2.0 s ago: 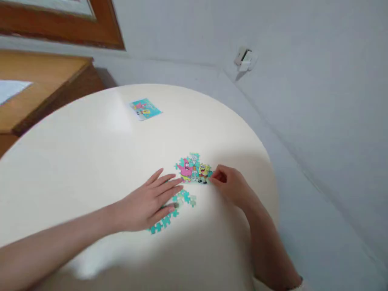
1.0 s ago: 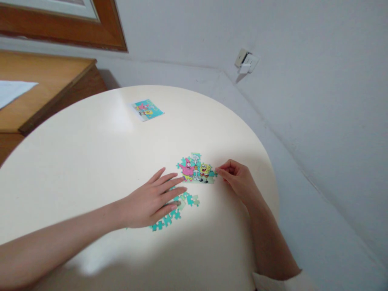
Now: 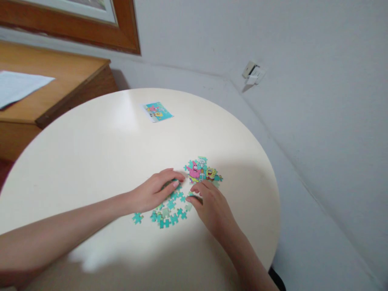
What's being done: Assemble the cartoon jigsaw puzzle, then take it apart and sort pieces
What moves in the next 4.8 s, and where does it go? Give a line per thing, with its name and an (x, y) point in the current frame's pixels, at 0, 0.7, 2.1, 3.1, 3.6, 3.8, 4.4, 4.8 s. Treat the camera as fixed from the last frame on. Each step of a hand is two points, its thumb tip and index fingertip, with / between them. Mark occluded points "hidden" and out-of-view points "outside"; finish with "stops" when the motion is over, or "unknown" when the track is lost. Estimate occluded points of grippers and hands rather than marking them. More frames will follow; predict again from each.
pale green jigsaw piece: (192, 195) (190, 195) (217, 160) (216, 159) (217, 157) (216, 158) (216, 157) (218, 157)
left hand: (179, 183)/(186, 183) (180, 184)/(186, 183) (182, 208)/(193, 188) stops
right hand: (190, 197)/(190, 195) (189, 197)/(190, 196) (218, 158)/(217, 154) (217, 157)/(218, 158) (216, 158)/(217, 157) (216, 158)/(216, 156) (215, 159)/(215, 155) (216, 158)/(218, 157)

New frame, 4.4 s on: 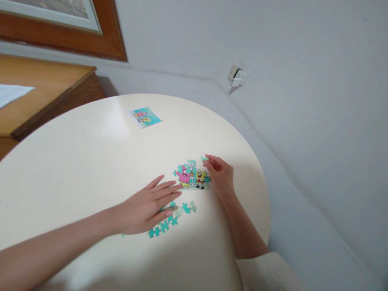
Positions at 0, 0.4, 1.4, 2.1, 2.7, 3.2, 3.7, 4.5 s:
left hand: (171, 213)/(184, 194) (171, 213)/(184, 194) (172, 213)/(183, 195) (172, 212)/(184, 195) (172, 212)/(183, 195) (172, 212)/(184, 195) (172, 212)/(184, 196) (163, 174)/(170, 182)
right hand: (204, 161)/(204, 157) (205, 160)/(207, 159) (209, 157)/(208, 157) (200, 160)/(198, 160) (199, 160)/(196, 161) (198, 160)/(196, 161) (198, 161)/(197, 160) (204, 157)/(201, 158)

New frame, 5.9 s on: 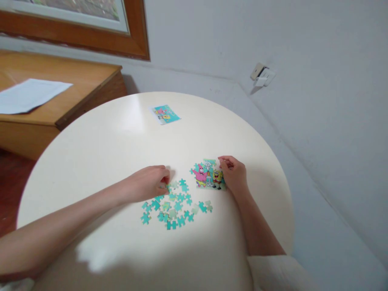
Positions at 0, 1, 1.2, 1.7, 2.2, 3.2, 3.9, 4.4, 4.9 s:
partly assembled cartoon jigsaw puzzle: (209, 175) (209, 175) (209, 174) (204, 177) (190, 187) (189, 187) (191, 186) stops
light green jigsaw piece: (171, 187) (170, 186) (170, 184) (171, 176) (176, 168) stops
left hand: (167, 191)/(165, 186) (167, 190)/(168, 185) (168, 187)/(167, 186) (170, 177)/(170, 180) (176, 169)/(173, 171) stops
right hand: (221, 159)/(217, 159) (212, 164)/(210, 158) (212, 164)/(209, 159) (207, 166)/(204, 161) (191, 174)/(186, 169) (190, 174)/(186, 169) (193, 173)/(189, 167) stops

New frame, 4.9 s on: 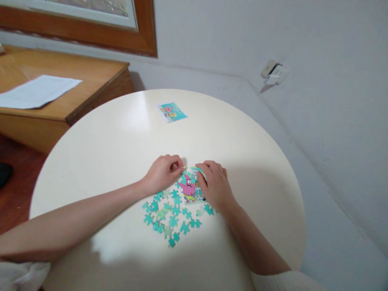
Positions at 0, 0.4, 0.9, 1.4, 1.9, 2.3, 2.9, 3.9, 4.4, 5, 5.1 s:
partly assembled cartoon jigsaw puzzle: (197, 185) (197, 185) (197, 185) (206, 180) stops
light green jigsaw piece: (184, 168) (185, 170) (185, 171) (193, 166) stops
pale turquoise jigsaw piece: (166, 193) (166, 193) (166, 193) (166, 193) (166, 193) (166, 193) (166, 194) (198, 173) (204, 170) (192, 176) (191, 178)
left hand: (183, 169)/(181, 171) (182, 170)/(181, 171) (183, 167)/(178, 171) (182, 163)/(178, 170) (175, 155)/(179, 162) (175, 155)/(178, 162) (175, 155)/(177, 163) (175, 156)/(177, 164) (177, 157)/(179, 165) (190, 181)/(192, 173) (191, 183)/(193, 176)
right hand: (199, 173)/(195, 167) (198, 173)/(195, 167) (199, 173)/(195, 167) (210, 167)/(207, 162) (186, 181)/(182, 184) (165, 197)/(167, 190) (162, 197)/(165, 192) (197, 174)/(197, 172) (204, 171)/(204, 163) (193, 181)/(190, 169) (193, 180)/(191, 171)

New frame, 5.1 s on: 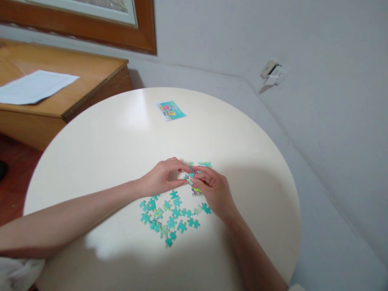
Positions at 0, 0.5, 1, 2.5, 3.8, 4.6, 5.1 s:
pale turquoise jigsaw piece: (189, 177) (189, 182) (189, 181) (190, 191) (188, 192) (191, 193) (191, 192)
left hand: (189, 182)/(192, 175) (190, 187)/(190, 183) (187, 183)/(189, 187) (188, 198)/(194, 193) (189, 194)/(186, 198) (190, 193)/(188, 203) (191, 195)/(183, 203)
right hand: (191, 179)/(190, 170) (191, 180)/(186, 173) (191, 180)/(185, 175) (199, 175)/(192, 173) stops

